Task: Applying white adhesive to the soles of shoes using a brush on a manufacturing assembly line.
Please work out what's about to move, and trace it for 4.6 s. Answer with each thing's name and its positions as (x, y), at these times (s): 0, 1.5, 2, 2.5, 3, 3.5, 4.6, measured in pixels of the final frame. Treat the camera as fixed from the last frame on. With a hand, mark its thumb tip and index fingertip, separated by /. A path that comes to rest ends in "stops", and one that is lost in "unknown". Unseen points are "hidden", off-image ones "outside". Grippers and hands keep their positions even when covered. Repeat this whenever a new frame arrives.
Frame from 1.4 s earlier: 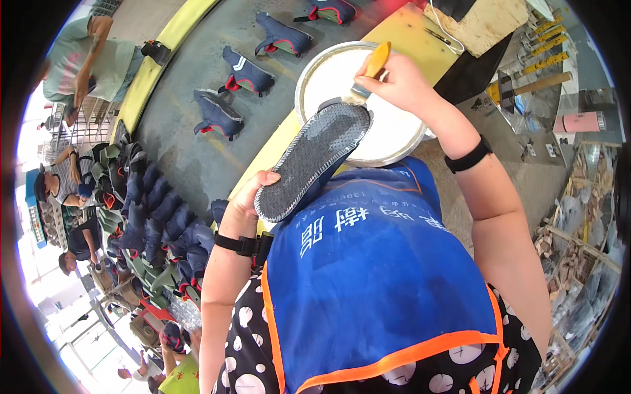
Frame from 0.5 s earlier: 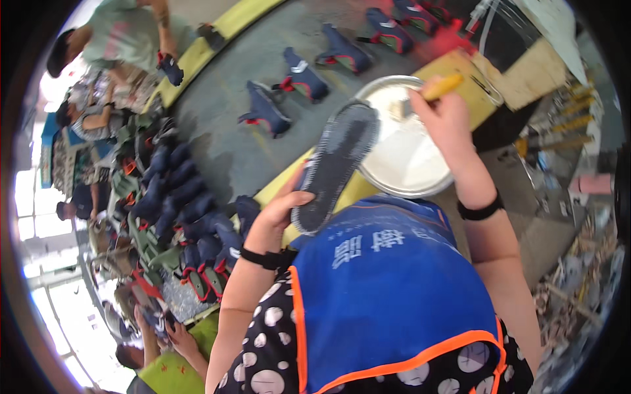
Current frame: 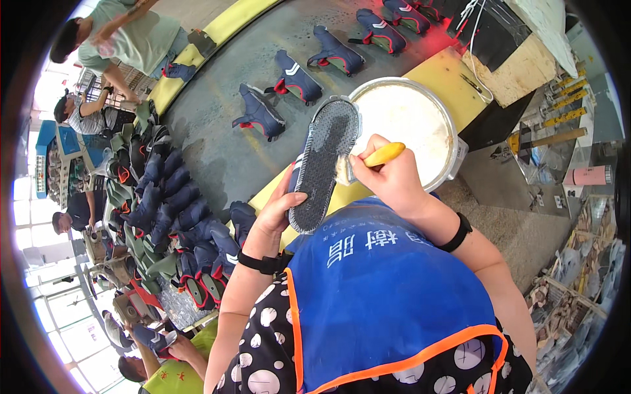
yellow-handled brush: (368, 161) (456, 123) (406, 97) (412, 103) (412, 111) (419, 131) (405, 138)
navy shoe with red trim: (323, 164) (238, 143) (240, 130) stops
navy shoe with red trim: hidden hidden (151, 205) (149, 202) (263, 187) (292, 178) (321, 177)
left hand: (304, 196)/(310, 160) (244, 149)/(229, 151) (149, 203)/(140, 195) (152, 210)/(141, 199) (265, 190)/(260, 174) (297, 197)/(263, 174) (303, 187)/(307, 165)
right hand: (357, 153)/(371, 158) (448, 112)/(449, 116) (406, 86)/(409, 91) (407, 94)/(411, 96) (418, 96)/(417, 101) (414, 126)/(415, 127) (397, 141)/(402, 138)

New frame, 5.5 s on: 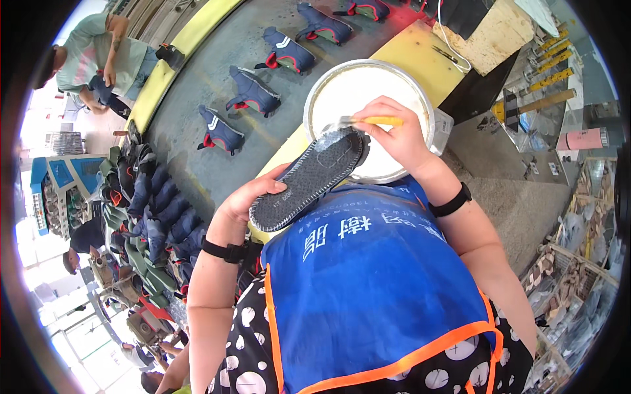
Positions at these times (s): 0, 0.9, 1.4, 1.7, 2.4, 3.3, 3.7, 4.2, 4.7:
yellow-handled brush: (365, 121) (355, 135) (372, 100) (367, 99) (402, 97) (425, 103) (382, 75) (349, 75) (376, 95)
navy shoe with red trim: (308, 178) (294, 162) (297, 169) (295, 182) (254, 159) (212, 151) (212, 141) stops
navy shoe with red trim: hidden hidden hidden hidden hidden (200, 282) (200, 282) (194, 280) (186, 266)
left hand: (281, 185)/(303, 168) (280, 188)/(277, 148) (282, 196)/(277, 149) (268, 197)/(290, 168) (250, 193)/(241, 164) (225, 155)/(205, 155) (251, 177)/(234, 172) (211, 291)/(175, 288) (197, 282)/(167, 272)
right hand: (360, 129)/(360, 123) (339, 131)/(353, 138) (357, 97)/(371, 102) (352, 100)/(359, 93) (393, 94)/(397, 95) (418, 96)/(423, 100) (376, 71)/(379, 73) (343, 67)/(347, 69) (369, 92)/(370, 92)

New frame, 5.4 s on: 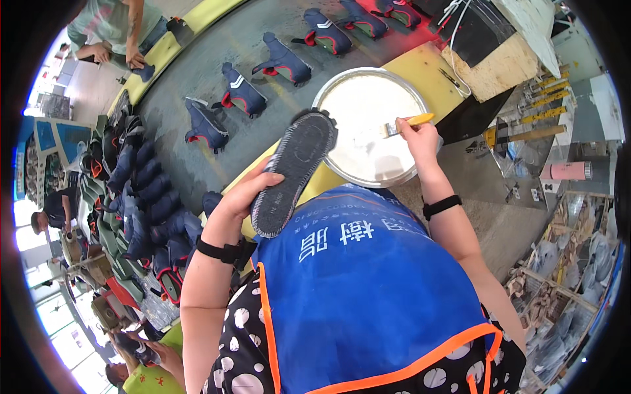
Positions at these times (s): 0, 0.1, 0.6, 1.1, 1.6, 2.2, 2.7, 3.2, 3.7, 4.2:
yellow-handled brush: (404, 124) (407, 119) (381, 124) (391, 119) (370, 121) (364, 104) (356, 126) (342, 135) (330, 100) (343, 92)
navy shoe with red trim: (293, 172) (300, 174) (311, 176) (306, 179) (299, 173) (295, 172) (288, 175) (287, 172) (280, 168) (226, 161)
left hand: (278, 176)/(288, 156) (287, 175)/(298, 158) (302, 173)/(311, 162) (289, 181)/(303, 164) (282, 182)/(293, 156) (280, 188)/(284, 152) (270, 184)/(285, 160) (270, 178)/(284, 156) (264, 178)/(274, 154) (218, 161)/(217, 156)
right hand: (398, 122)/(400, 122) (399, 117)/(398, 113) (377, 130)/(379, 124) (376, 118)/(384, 120) (355, 116)/(369, 125) (352, 99)/(365, 105) (338, 123)/(351, 130) (330, 132)/(341, 140) (315, 97)/(325, 107) (343, 83)/(344, 82)

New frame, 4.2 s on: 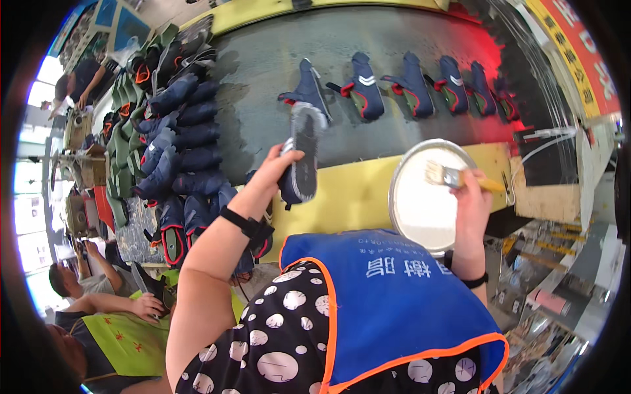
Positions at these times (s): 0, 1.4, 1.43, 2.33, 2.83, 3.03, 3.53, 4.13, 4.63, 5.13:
yellow-handled brush: (461, 178) (468, 184) (468, 183) (478, 191) (474, 186) (485, 190) (479, 173) (459, 197) (431, 207) (461, 209)
navy shoe with red trim: (303, 155) (280, 110) stops
navy shoe with red trim: (174, 95) (194, 93) (197, 92) (298, 191) (293, 187) (292, 186) (292, 186) (288, 184) (326, 210) (354, 211)
left hand: (300, 154)/(295, 145) (184, 89)/(178, 92) (188, 86)/(184, 89) (277, 175)/(283, 178) (290, 191)/(278, 189) (264, 178)/(262, 180) unknown
right hand: (466, 172)/(466, 171) (474, 176)/(473, 178) (475, 177)/(473, 180) (485, 184)/(482, 185) (480, 180)/(476, 181) (491, 182)/(484, 182) (488, 168)/(479, 167) (463, 191)/(462, 189) (425, 206)/(430, 206) (452, 204)/(455, 203)

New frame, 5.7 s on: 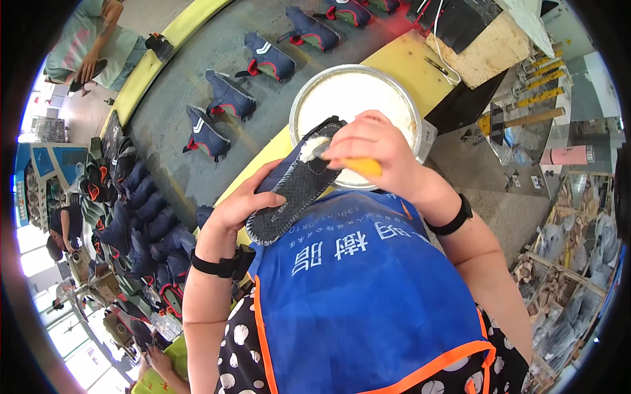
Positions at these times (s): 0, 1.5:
yellow-handled brush: (345, 160) (348, 126)
navy shoe with red trim: (295, 182) (279, 174)
left hand: (281, 199)/(286, 165) (266, 207)/(263, 158)
right hand: (338, 167)/(335, 157) (334, 119)/(348, 130)

